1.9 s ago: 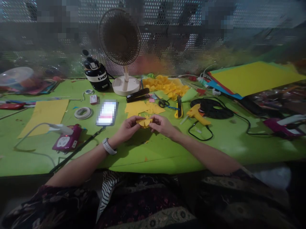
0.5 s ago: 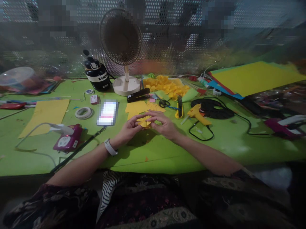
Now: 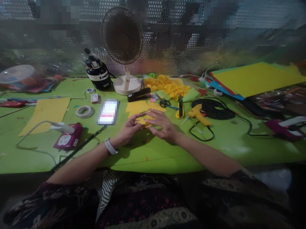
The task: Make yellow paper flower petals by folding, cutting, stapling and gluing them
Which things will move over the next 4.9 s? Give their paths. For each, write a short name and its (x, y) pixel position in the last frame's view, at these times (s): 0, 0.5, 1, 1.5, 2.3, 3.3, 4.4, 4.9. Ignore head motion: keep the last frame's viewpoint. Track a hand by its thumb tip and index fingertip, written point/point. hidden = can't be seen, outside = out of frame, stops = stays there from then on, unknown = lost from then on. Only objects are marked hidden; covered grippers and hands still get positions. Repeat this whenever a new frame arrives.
left hand: (145, 124)/(145, 114) (143, 122)/(144, 114) (146, 124)/(147, 119) (145, 124)/(146, 119) (145, 123)/(146, 119) (141, 120)/(144, 116) (141, 125)/(147, 120) (142, 125)/(145, 123)
right hand: (149, 127)/(143, 122) (156, 116)/(151, 108) (151, 126)/(145, 115) (151, 125)/(145, 117) (153, 120)/(150, 112) (150, 120)/(148, 120) (150, 123)/(145, 122) (151, 123)/(146, 123)

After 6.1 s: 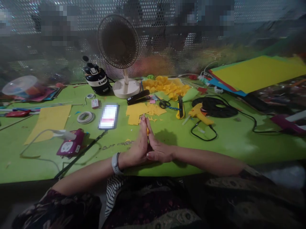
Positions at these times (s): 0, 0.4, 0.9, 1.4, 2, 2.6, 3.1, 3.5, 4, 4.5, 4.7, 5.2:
folded yellow paper flower: (147, 132) (140, 120) (146, 123) (145, 122) (146, 123) (145, 123) (145, 121) (145, 123) (145, 121) (152, 116) (148, 125) (148, 129)
left hand: (159, 152)/(147, 120) (139, 129)/(137, 111) (143, 125)/(144, 115) (143, 126)/(144, 119) (143, 125)/(143, 122) (142, 124)/(142, 121) (144, 124)/(143, 124) (144, 126)/(142, 129) (142, 124)/(140, 128) (128, 112)/(128, 113) (130, 114)/(129, 113) (134, 119)/(129, 114)
right hand: (144, 156)/(142, 116) (146, 122)/(143, 114) (147, 126)/(144, 120) (146, 125)/(147, 117) (147, 124)/(147, 120) (148, 124)/(147, 121) (147, 123)/(148, 120) (145, 125)/(148, 125) (150, 124)/(151, 125) (157, 118)/(157, 120) (154, 125)/(155, 128) (157, 118)/(158, 117)

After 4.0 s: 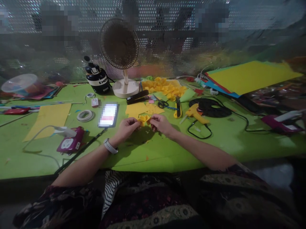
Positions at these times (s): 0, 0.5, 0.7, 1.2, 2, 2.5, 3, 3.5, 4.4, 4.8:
folded yellow paper flower: (144, 120) (150, 115) (147, 123) (146, 127) stops
black-handled scissors: (161, 103) (161, 103) (161, 103) (161, 103) (161, 103) (161, 103) (161, 103) (166, 107) (149, 114) (151, 119)
small yellow paper piece: (133, 118) (133, 118) (133, 118) (135, 119) (133, 116) (130, 116) (127, 115) (132, 117) (140, 123) (135, 118)
left hand: (141, 122)/(139, 126) (127, 111)/(128, 112) (129, 113)/(129, 112) (133, 118)/(128, 113) (132, 115)/(129, 115) (131, 113)/(127, 110) (131, 112)/(130, 113) (137, 117)/(134, 114) (145, 127)/(145, 122) (137, 115)/(137, 115)
right hand: (148, 122)/(150, 123) (155, 117)/(155, 119) (152, 124)/(153, 126) (155, 117)/(157, 116) (163, 109)/(163, 108) (162, 106)/(164, 105) (162, 106)/(165, 106) (164, 107)/(165, 108) (147, 122)/(152, 112) (147, 126)/(151, 124)

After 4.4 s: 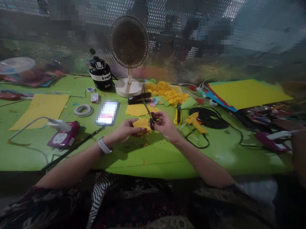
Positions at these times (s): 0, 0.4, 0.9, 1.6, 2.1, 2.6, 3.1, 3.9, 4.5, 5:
black-handled scissors: (151, 117) (152, 122) (150, 125) stops
small yellow paper piece: (141, 125) (137, 119) (133, 116) stops
left hand: (146, 130)/(145, 125) (139, 117)/(139, 116) (138, 114)/(137, 114) (139, 116)/(139, 115) (138, 116)/(139, 115) (139, 116)/(139, 116) (139, 116)/(138, 116) (135, 110)/(134, 113) (137, 113)/(136, 116) (137, 114)/(136, 117)
right hand: (148, 125)/(154, 115) (148, 129)/(152, 127) (144, 134)/(149, 130) (144, 133)/(150, 130) (144, 133)/(149, 130) (144, 133)/(150, 131) stops

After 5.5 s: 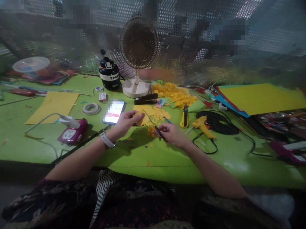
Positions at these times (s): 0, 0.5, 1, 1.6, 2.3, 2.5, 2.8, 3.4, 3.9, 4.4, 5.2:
black-handled scissors: (155, 127) (155, 127) (154, 129) (155, 129) (154, 127) (154, 128) (153, 128) (171, 116) (172, 115) stops
small yellow paper piece: (141, 118) (141, 119) (139, 121) (139, 122) (138, 122) (137, 123) (136, 122) (134, 132) (134, 135) stops
thin yellow paper strip: hidden hidden hidden hidden hidden hidden hidden (143, 122) (144, 124) (146, 122) (154, 121)
left hand: (145, 115)/(142, 117) (136, 106)/(142, 110) (137, 108)/(144, 110) (143, 119)/(146, 111) (141, 117)/(142, 110) (141, 114)/(141, 110) (139, 113)/(139, 110) (140, 121)/(141, 119) (140, 126)/(141, 127) (143, 122)/(143, 121) (149, 126)/(151, 121)
right hand: (151, 132)/(158, 133) (150, 134)/(157, 134) (149, 135)/(157, 135) (150, 134)/(157, 135) (155, 130)/(156, 136) (154, 131)/(155, 136) (154, 131)/(155, 137) (165, 117)/(171, 120) (169, 115)/(174, 119) (171, 117)/(174, 121) (159, 122)/(155, 116)

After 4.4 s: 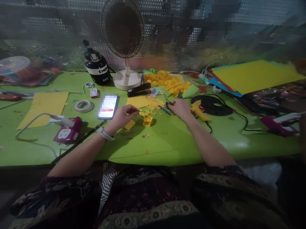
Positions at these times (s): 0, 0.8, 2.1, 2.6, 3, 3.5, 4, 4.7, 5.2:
thin yellow paper strip: (142, 113) (148, 111) (149, 113) (149, 113) (148, 113) (149, 114) (147, 115) (147, 115) (149, 109)
left hand: (138, 113)/(138, 112) (144, 116)/(145, 111) (143, 116)/(145, 113) (143, 116)/(145, 113) (142, 115)/(144, 112) (142, 115)/(144, 112) (142, 115)/(144, 112) (141, 113)/(143, 110) (142, 108)/(146, 113)
right hand: (166, 105)/(170, 109) (153, 111)/(150, 106) (155, 114)/(151, 113) (155, 114)/(151, 115) (154, 115)/(152, 116) (154, 116)/(151, 116) (153, 118)/(150, 117) (151, 117)/(150, 117) (153, 112)/(151, 111)

